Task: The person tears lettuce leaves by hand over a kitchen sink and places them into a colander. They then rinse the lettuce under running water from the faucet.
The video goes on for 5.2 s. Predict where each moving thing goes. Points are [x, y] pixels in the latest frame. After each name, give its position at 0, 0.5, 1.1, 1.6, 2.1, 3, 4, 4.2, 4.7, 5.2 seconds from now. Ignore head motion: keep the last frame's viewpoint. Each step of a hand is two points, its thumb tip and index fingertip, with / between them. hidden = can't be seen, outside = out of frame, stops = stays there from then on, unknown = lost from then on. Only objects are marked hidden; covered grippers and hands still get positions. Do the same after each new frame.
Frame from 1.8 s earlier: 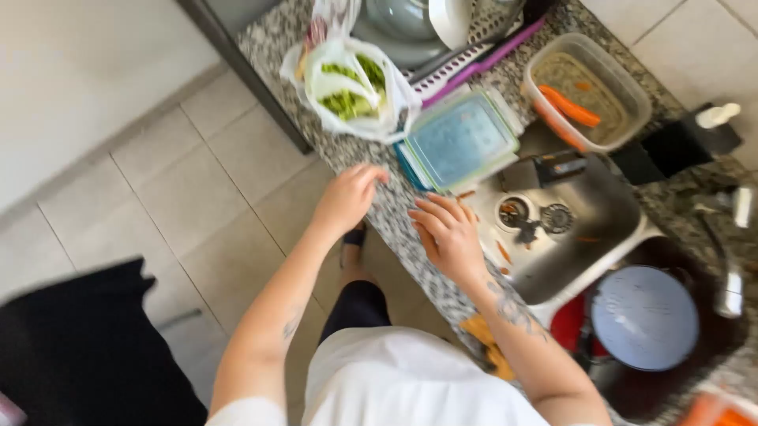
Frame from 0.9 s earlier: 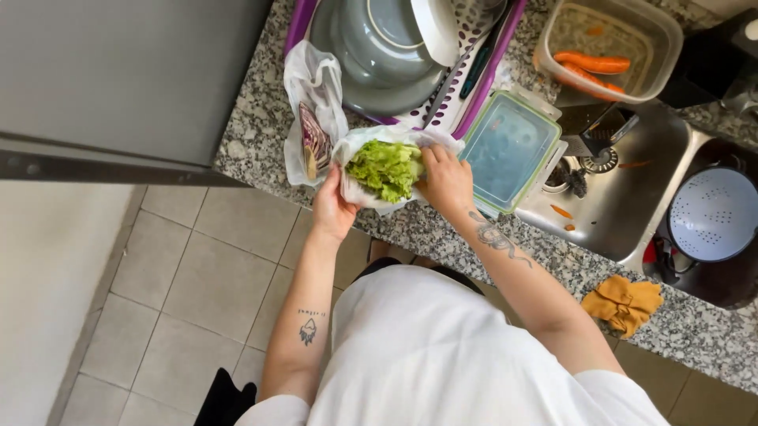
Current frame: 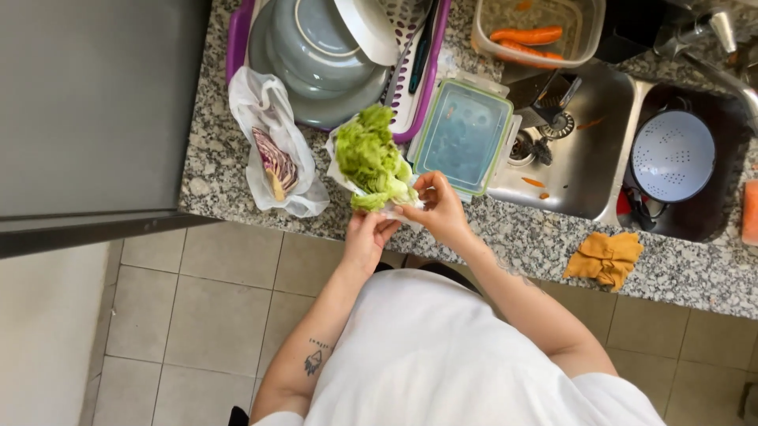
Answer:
white plastic bag: [370, 189] [394, 185] [363, 207] [384, 203] [377, 206] [377, 209] [366, 199] [365, 203] [375, 215] [375, 215]
head of green lettuce: [373, 160] [355, 166] [399, 168] [423, 178] [442, 161] [467, 147] [452, 151] stops
bunch of loose lettuce leaves: hidden hidden hidden hidden [368, 174] [379, 180] [338, 118] [334, 120] [321, 124] [315, 123]
green lettuce leaf: hidden hidden hidden hidden hidden hidden [353, 184] [353, 184] [385, 194] [392, 184]
left hand: [389, 209]/[380, 198] [379, 192]/[372, 186] [362, 218]/[339, 202] [408, 161]/[409, 139] [358, 193]/[344, 162] [356, 176]/[381, 157] [313, 133]/[318, 113] [312, 139]/[317, 124] [298, 135]/[304, 130] [320, 128]/[306, 114]
right hand: [398, 210]/[416, 189] [406, 221]/[412, 217] [459, 166]/[460, 149] [467, 176]/[468, 162] [494, 151]/[493, 146] [507, 179]/[504, 177] [401, 223]/[403, 213] [398, 206]/[397, 200] [412, 203]/[416, 201] [406, 193]/[409, 173]

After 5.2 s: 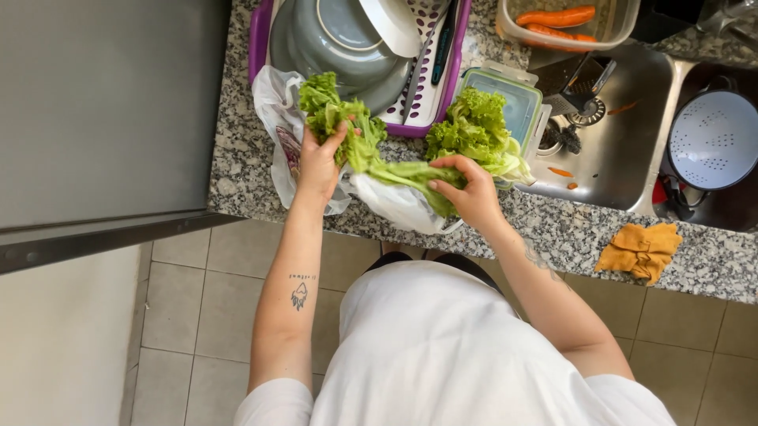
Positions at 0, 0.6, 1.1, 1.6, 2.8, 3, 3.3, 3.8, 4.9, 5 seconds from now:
bunch of loose lettuce leaves: [338, 118] [353, 140] [317, 132] [368, 170] [542, 220] stops
green lettuce leaf: [417, 179] [434, 184] [435, 176] [493, 189] [691, 235] [698, 207] [717, 198] [717, 200] [671, 180] [679, 185]
left hand: [343, 124]/[329, 110] [367, 155]/[338, 138] [324, 149]/[310, 129] [369, 196]/[364, 176] outside/[754, 227] outside outside outside outside outside
right hand: [431, 187]/[435, 167] [451, 190]/[437, 184] [451, 181]/[439, 172] [530, 180]/[524, 166] outside outside outside outside outside outside

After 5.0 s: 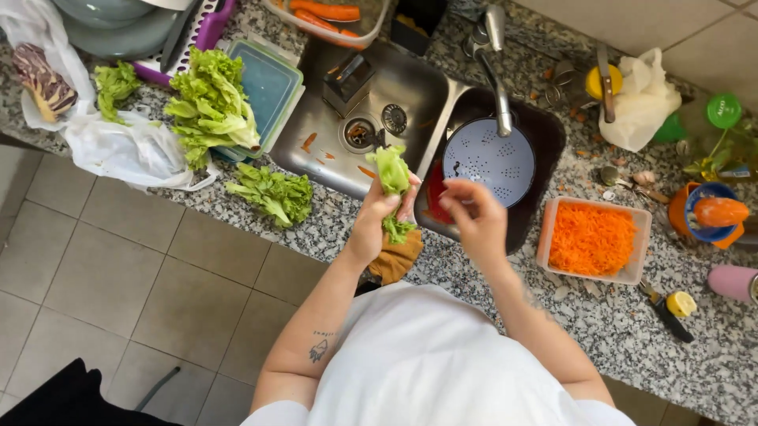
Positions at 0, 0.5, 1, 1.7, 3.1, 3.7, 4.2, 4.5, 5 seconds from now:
green lettuce leaf: [392, 183] [367, 195] [344, 205] [471, 180] stops
green lettuce leaf: hidden hidden hidden hidden [295, 187] [302, 181] [431, 218] [437, 227] [385, 221]
left hand: [396, 190]/[415, 181] [417, 211]/[412, 209] [353, 188]/[357, 165] [456, 196]/[450, 165] [224, 184]/[220, 185] [220, 162]/[224, 158] [418, 235]/[464, 214] [458, 237]/[469, 231] [397, 198]/[412, 214]
right hand: [443, 200]/[446, 188] [424, 213]/[427, 197] [382, 186]/[394, 136] [503, 183]/[527, 154] [306, 235]/[286, 220] [287, 234]/[291, 197] [457, 215]/[450, 212] [511, 222]/[503, 211] [530, 159]/[532, 160]

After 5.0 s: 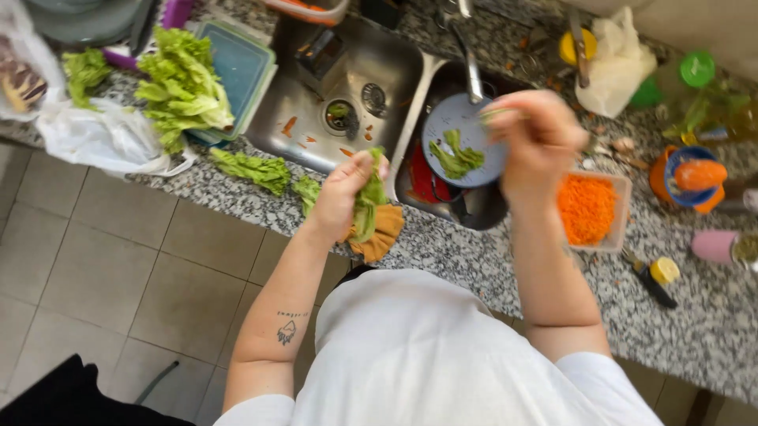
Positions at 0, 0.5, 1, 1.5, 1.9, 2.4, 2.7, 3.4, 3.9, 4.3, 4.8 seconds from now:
head of green lettuce: [184, 89] [184, 89] [184, 89] [184, 89] [184, 89] [184, 89] [189, 78] [196, 75] stops
green lettuce leaf: [370, 195] [364, 171] [416, 222] [483, 152] [472, 154] [460, 156] stops
green lettuce leaf: [85, 75] [85, 75] [85, 75] [85, 75] [85, 75] [85, 75] [85, 75] [33, 32] [173, 27] [351, 115] [453, 173]
left hand: [370, 157]/[387, 174] [315, 144]/[347, 138] [425, 223]/[415, 206] [487, 192]/[458, 128] [343, 213]/[331, 193] [161, 109]/[148, 86] [163, 113]/[161, 112] [5, 38]/[2, 40] [153, 50]/[133, 39] [311, 127]/[286, 86] [439, 161]/[435, 151]
right hand: [497, 105]/[499, 106] [404, 159]/[395, 157] [430, 220]/[420, 209] [576, 189]/[558, 175] [400, 173]/[388, 128] [185, 93]/[192, 79] [205, 62]/[208, 56] [187, 61]/[210, 38] [125, 77]/[153, 56] [327, 120]/[350, 96] [459, 170]/[453, 160]

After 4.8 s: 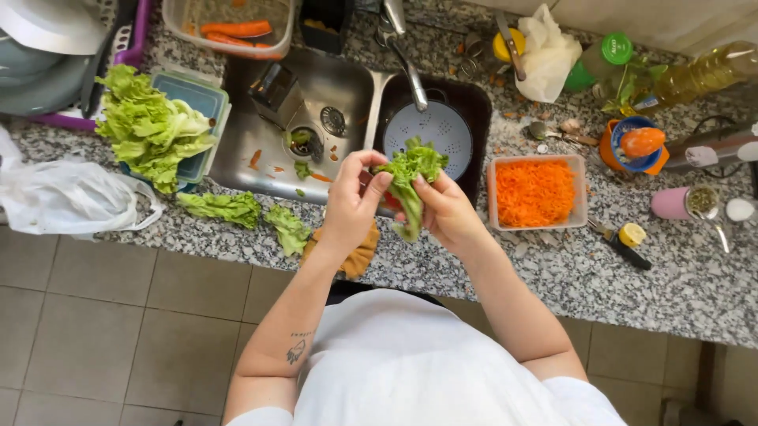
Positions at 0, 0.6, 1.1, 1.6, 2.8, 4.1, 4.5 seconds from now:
green lettuce leaf: [411, 180] [391, 196] [374, 163] [383, 170] [376, 137] [342, 157] [272, 146]
left hand: [389, 172]/[386, 162] [352, 132]/[367, 155] [334, 133]/[361, 121] [357, 150]/[357, 146] [342, 137]/[340, 129] [336, 135]/[334, 136] [232, 118]/[252, 122]
right hand: [414, 176]/[408, 167] [386, 195]/[389, 209] [379, 118]/[359, 161] [354, 153]/[356, 159] [364, 113]/[370, 106] [347, 136]/[343, 128] [364, 103]/[353, 48]

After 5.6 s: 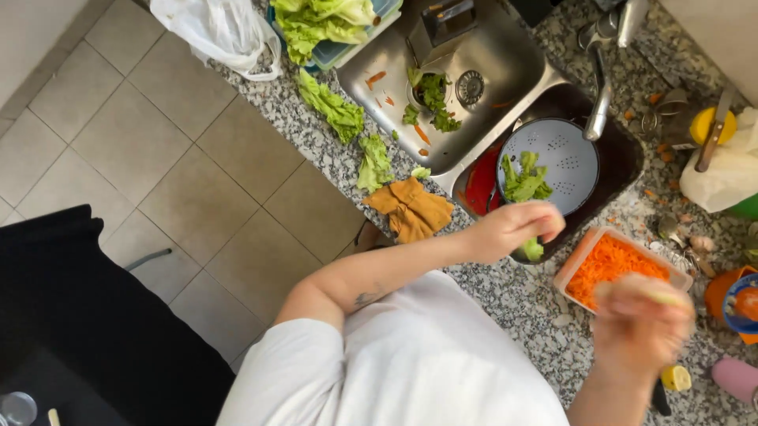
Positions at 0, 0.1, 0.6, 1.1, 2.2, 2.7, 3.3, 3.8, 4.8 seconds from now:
head of green lettuce: [322, 24] [322, 24] [322, 24] outside outside outside stops
green lettuce leaf: [532, 246] [533, 233] [537, 178] [537, 178] [537, 178] [537, 178] [537, 178] [537, 178] hidden
pale green lettuce leaf: hidden hidden hidden hidden outside [433, 30] [536, 172] [530, 196] [544, 113]
left hand: [554, 221]/[544, 241] [594, 230]/[606, 225] [402, 184]/[404, 171] outside outside [425, 19]/[425, 9] [532, 171]/[572, 131] [545, 190]/[562, 174] [367, 30]/[379, 20]
right hand: [658, 308]/[645, 298] [720, 322]/[688, 315] [530, 197]/[525, 177] [349, 0]/outside outside [429, 58]/[438, 44] [541, 176]/[538, 169] [540, 194]/[518, 189] [489, 116]/[495, 102]

